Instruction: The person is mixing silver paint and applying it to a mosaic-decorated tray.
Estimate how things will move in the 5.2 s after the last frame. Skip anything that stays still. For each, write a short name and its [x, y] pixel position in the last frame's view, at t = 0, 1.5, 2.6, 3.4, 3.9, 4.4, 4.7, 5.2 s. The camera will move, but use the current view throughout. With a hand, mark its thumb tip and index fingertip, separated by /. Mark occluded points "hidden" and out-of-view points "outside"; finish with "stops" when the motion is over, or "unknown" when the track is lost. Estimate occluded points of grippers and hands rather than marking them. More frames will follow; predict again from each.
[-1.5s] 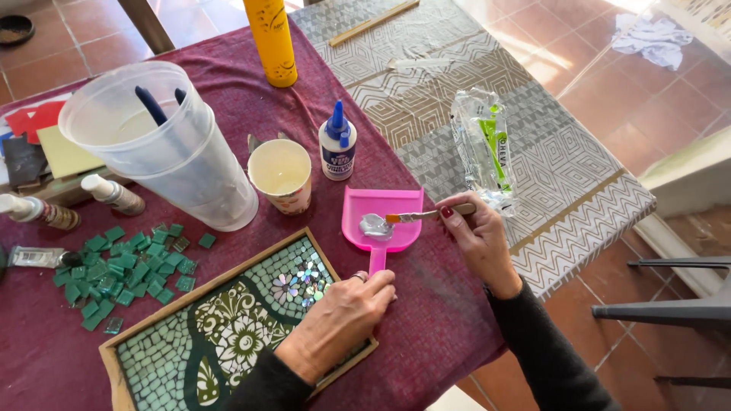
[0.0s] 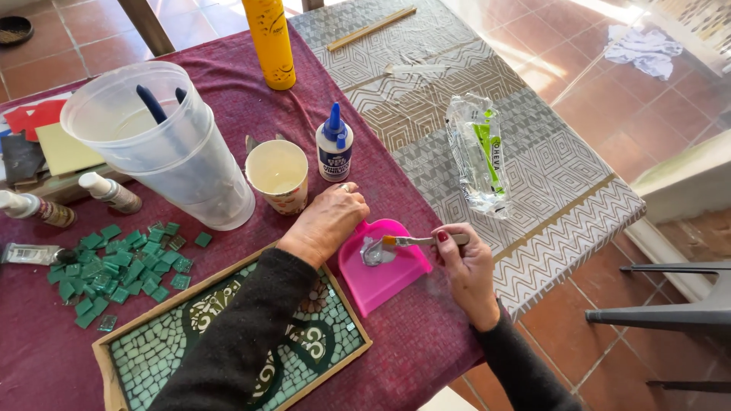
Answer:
flat paintbrush: [424, 241] [414, 264] [389, 237] [410, 255] [407, 259] [404, 251] stops
paper cup: [279, 175] [286, 181] [357, 240] [330, 216] stops
left hand: [355, 208]/[362, 220] [317, 200]/[252, 162] [354, 264]/[348, 213] [341, 240]/[316, 191] stops
right hand: [439, 236]/[429, 238] [421, 269]/[417, 261] [402, 240]/[396, 236] [432, 250]/[423, 253] [426, 252]/[417, 255] [421, 245]/[413, 247] stops

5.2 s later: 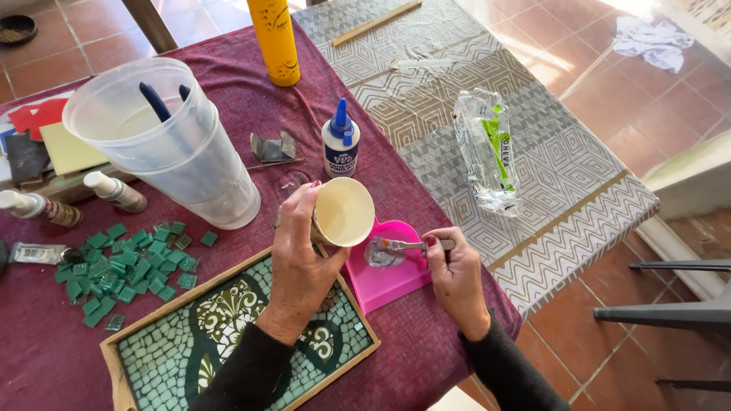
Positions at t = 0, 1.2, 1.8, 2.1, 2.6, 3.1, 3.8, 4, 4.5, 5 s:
flat paintbrush: [416, 245] [411, 264] [421, 259] [417, 260] [414, 243] [416, 249] [392, 227] [404, 228] [427, 256] [418, 252]
paper cup: [340, 213] [340, 210] [342, 208] [340, 211] [341, 209] [342, 211] [358, 227] [358, 225] [340, 208] [340, 206]
left hand: [354, 237]/[322, 186] [354, 238]/[318, 184] [353, 237]/[319, 183] [354, 238]/[320, 184] [354, 235]/[322, 184] [355, 235]/[323, 184] [363, 247]/[370, 204] [359, 246]/[362, 200] [356, 236]/[320, 182] [356, 237]/[320, 181]
right hand: [432, 238]/[424, 241] [420, 267]/[418, 262] [435, 262]/[431, 257] [427, 261]/[425, 257] [429, 239]/[422, 239] [430, 245]/[423, 245] [401, 232]/[397, 224] [429, 229]/[420, 223] [445, 257]/[440, 253] [434, 254]/[429, 248]

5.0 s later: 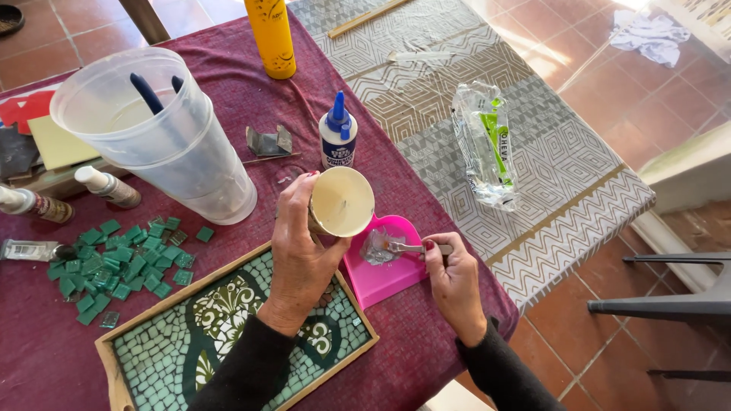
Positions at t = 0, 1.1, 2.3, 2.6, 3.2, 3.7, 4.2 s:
flat paintbrush: [417, 249] [412, 247] [438, 255] [431, 253] [416, 252] [412, 241] [412, 244]
right hand: [432, 251]/[428, 245] [424, 242]/[417, 242] [452, 253]/[446, 249] [444, 255]/[439, 250] [432, 248]/[425, 248] [431, 239]/[424, 240] [435, 240]/[427, 240]

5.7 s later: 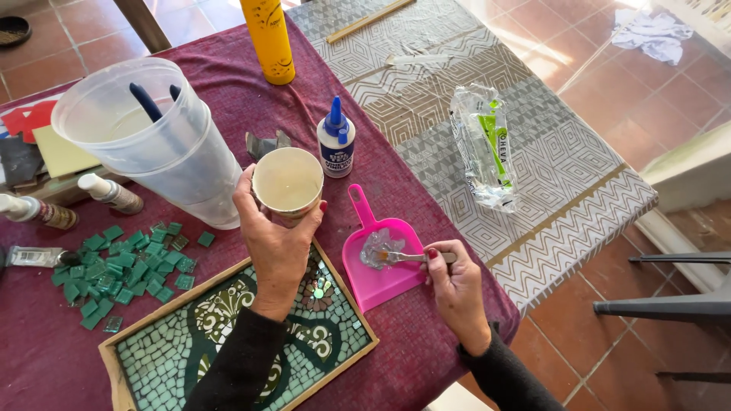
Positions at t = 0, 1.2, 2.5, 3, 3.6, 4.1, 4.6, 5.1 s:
flat paintbrush: [415, 258] [412, 265] [420, 275] [416, 253] [417, 262] [411, 255] [413, 256] [419, 264]
left hand: [321, 211]/[260, 168] [361, 233]/[377, 206] [355, 230]/[354, 228] stops
right hand: [432, 258]/[427, 254] [422, 269]/[422, 262] [434, 275]/[431, 268] [435, 258]/[431, 252] [427, 262]/[424, 257] [429, 254]/[424, 253] [430, 255]/[426, 252] [436, 264]/[435, 260]

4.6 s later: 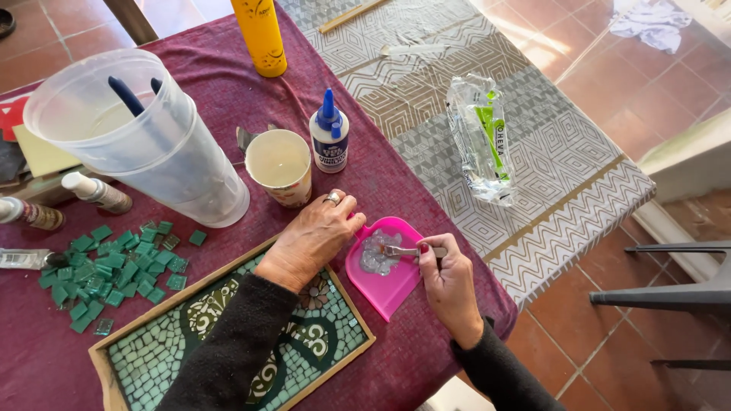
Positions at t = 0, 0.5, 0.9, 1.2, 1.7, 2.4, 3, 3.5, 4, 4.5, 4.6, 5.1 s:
flat paintbrush: [411, 252] [417, 260] [425, 247] [396, 263] [393, 288] [401, 270] [394, 275] [389, 275] [383, 279] [389, 270] [391, 263] [407, 261]
right hand: [428, 251]/[424, 248] [434, 260]/[433, 255] [436, 255]/[433, 249] [411, 286]/[405, 269] [410, 316]/[399, 300] [412, 300]/[405, 284] [406, 303]/[399, 288] [403, 302]/[392, 288] [402, 302]/[392, 286] [403, 297]/[393, 281] [401, 292]/[393, 276] [418, 286]/[409, 274]

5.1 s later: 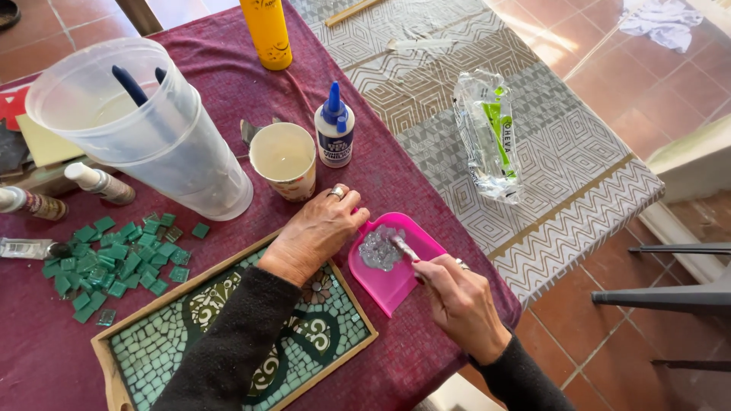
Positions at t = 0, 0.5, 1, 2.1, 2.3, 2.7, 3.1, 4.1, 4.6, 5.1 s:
flat paintbrush: [411, 255] [398, 272] [396, 269] [404, 256] [408, 255] [406, 263] [407, 264] [413, 272] [411, 265] [414, 253]
right hand: [422, 280]/[413, 267] [406, 294]/[400, 282] [407, 292]/[401, 278] [411, 277]/[408, 263] [411, 276]/[408, 262] [408, 283]/[404, 269] [412, 284]/[409, 270] [417, 289]/[416, 277] [415, 281]/[414, 269] [429, 256]/[422, 250]

